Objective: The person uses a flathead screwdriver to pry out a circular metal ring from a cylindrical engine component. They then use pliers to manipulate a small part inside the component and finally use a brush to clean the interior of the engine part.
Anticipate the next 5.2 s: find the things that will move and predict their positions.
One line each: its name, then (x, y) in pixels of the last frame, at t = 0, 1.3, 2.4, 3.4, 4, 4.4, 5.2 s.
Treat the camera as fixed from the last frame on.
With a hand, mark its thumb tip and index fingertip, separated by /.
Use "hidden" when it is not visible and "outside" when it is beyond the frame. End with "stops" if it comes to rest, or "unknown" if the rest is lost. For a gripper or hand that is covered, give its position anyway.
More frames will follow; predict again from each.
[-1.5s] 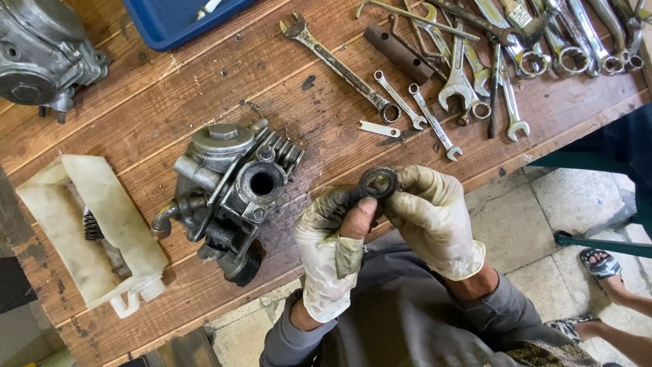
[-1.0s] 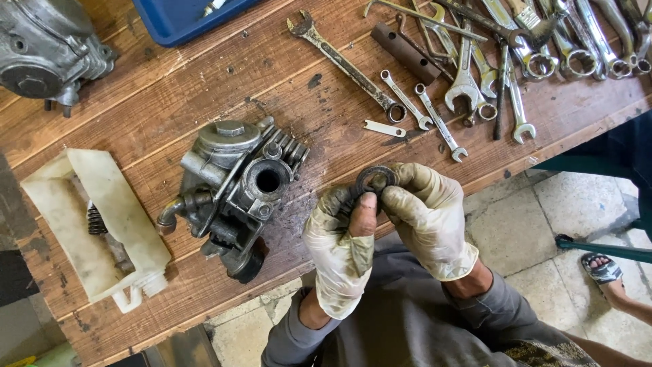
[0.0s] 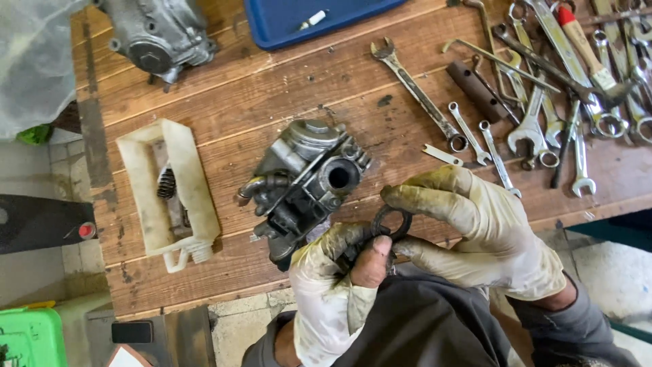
dark metal gasket ring: (392, 220) (340, 174) stops
grey metal engine cylinder head: (304, 186) (311, 170) (308, 172) (311, 173) stops
left hand: (384, 242)/(384, 231) (312, 184)/(320, 160) (315, 184)/(318, 163) (322, 181)/(326, 158) (321, 187)/(322, 161) (325, 180)/(324, 161) (322, 180)/(326, 152)
right hand: (392, 247)/(396, 189) (344, 198)/(331, 145) (360, 197)/(323, 146) (350, 192)/(328, 156) (345, 194)/(324, 157) (347, 196)/(329, 157) (362, 189)/(349, 145)

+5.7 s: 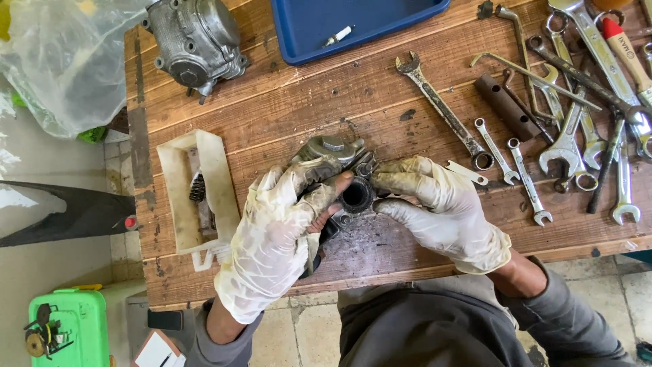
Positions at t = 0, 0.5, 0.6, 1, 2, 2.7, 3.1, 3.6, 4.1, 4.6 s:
dark metal gasket ring: (356, 195) (356, 196) (356, 196) (357, 196) hidden hidden hidden (403, 193) (423, 216) (403, 229)
grey metal engine cylinder head: (331, 191) (333, 190) (333, 189) (335, 199) (326, 205) (327, 202) (328, 204) (334, 203) (336, 199) (334, 193)
left hand: (335, 204)/(350, 172) (338, 204)/(350, 175) (338, 206)/(349, 175) (345, 205)/(350, 168) (353, 190)/(352, 170) (356, 183)/(361, 158) (333, 198)/(358, 168) (339, 197)/(350, 165) (364, 189)/(357, 160) (338, 186)/(362, 158)
right hand: (377, 213)/(376, 181) (394, 200)/(374, 185) (394, 204)/(374, 186) (376, 207)/(372, 183) (373, 204)/(360, 195) (378, 194)/(367, 186) (380, 201)/(365, 193) (427, 201)/(419, 185) (437, 228)/(436, 215) (421, 238)/(418, 229)

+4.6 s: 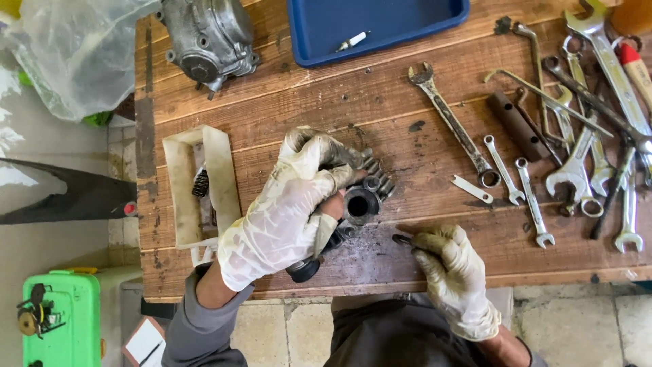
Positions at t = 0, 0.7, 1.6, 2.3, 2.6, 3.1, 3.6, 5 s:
dark metal gasket ring: (403, 241) (429, 236) (382, 222) (362, 202) (365, 199) (357, 192) hidden (352, 200)
grey metal engine cylinder head: (338, 204) (338, 169) (326, 183) (321, 208) (313, 219) (313, 221) (320, 219) (321, 222)
left hand: (342, 198)/(368, 171) (351, 185)/(359, 156) (337, 202)/(353, 170) (348, 227)/(353, 171) (340, 222)/(349, 165) (337, 211)/(344, 162) (337, 212)/(345, 173) (332, 209)/(335, 154)
right hand: (420, 252)/(418, 243) (433, 239)/(437, 232) (391, 234)/(395, 229) (365, 187)/(350, 177) (360, 211)/(368, 171) (350, 224)/(373, 164) (343, 219)/(365, 171) (350, 219)/(356, 174)

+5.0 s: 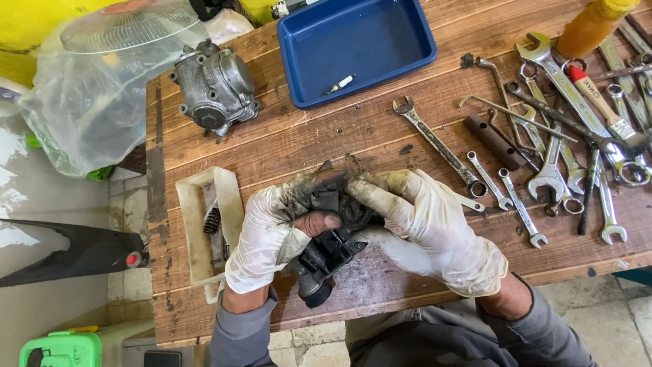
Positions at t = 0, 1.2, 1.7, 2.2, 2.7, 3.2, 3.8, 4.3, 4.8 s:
dark metal gasket ring: (356, 211) (372, 218) (365, 220) stops
grey metal engine cylinder head: (331, 232) (338, 228) (338, 226) (338, 227) (346, 221) (349, 222) (343, 223) (341, 231) (342, 229)
left hand: (339, 220)/(337, 173) (342, 208)/(350, 181) (347, 216)/(357, 183) (348, 217)/(356, 178) (333, 234)/(354, 201) (352, 222)/(361, 201) (352, 221)/(361, 205) (348, 219)/(357, 181) (346, 213)/(343, 161)
right hand: (355, 228)/(357, 187) (371, 201)/(378, 205) (356, 203)/(351, 198) (358, 207)/(367, 187) (389, 234)/(394, 210) (382, 232)/(384, 218) (384, 229)/(381, 217) (420, 214)/(427, 204) (460, 208)/(458, 187)

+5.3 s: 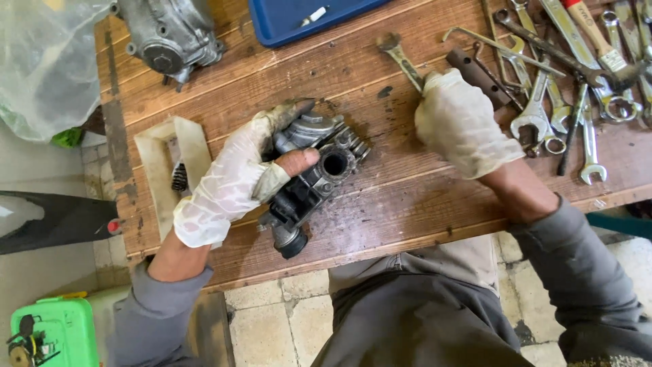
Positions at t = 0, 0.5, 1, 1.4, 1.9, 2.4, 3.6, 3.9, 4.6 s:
large worn combination wrench: (420, 85) (491, 115) (448, 148) (457, 157) (455, 153) (460, 168) (461, 192) (462, 204) (479, 180)
left hand: (314, 156)/(311, 105) (315, 168)/(312, 102) (317, 168)/(312, 104) (315, 168)/(314, 112) (314, 168)/(314, 111) (319, 164)/(318, 115) (325, 166)/(318, 117) (327, 166)/(318, 118) (324, 158)/(329, 116)
right hand: (432, 100)/(431, 101) (437, 140)/(433, 113) (371, 150)/(374, 127) (402, 157)/(413, 128) (379, 152)/(380, 133) (382, 158)/(384, 144) (382, 163)/(384, 144) (379, 167)/(386, 154) (431, 170)/(437, 149)

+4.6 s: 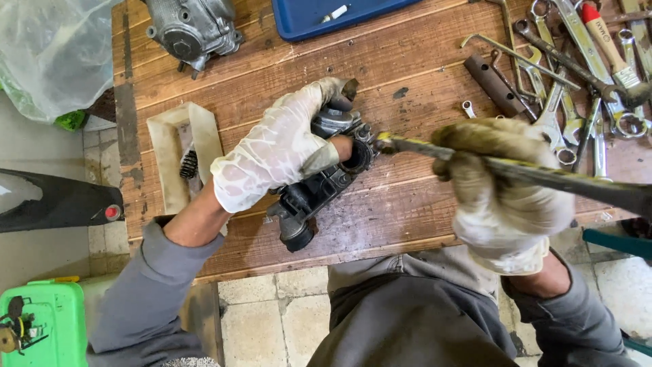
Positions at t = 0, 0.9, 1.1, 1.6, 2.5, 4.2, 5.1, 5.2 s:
large worn combination wrench: (514, 171) (496, 210) (498, 176) (476, 204) (481, 201) (471, 124) stops
left hand: (344, 149)/(351, 109) (350, 146)/(353, 113) (344, 146)/(356, 116) (336, 154)/(355, 120) (335, 151)/(353, 119) (293, 192)/(262, 125) (274, 155)/(287, 117) (278, 157)/(290, 117)
right hand: (456, 165)/(468, 142) (420, 186)/(427, 167) (428, 163)/(441, 146) (394, 170)/(399, 143) (400, 165)/(406, 153) (430, 142)/(433, 132) (325, 202)/(392, 110) (335, 194)/(388, 106)

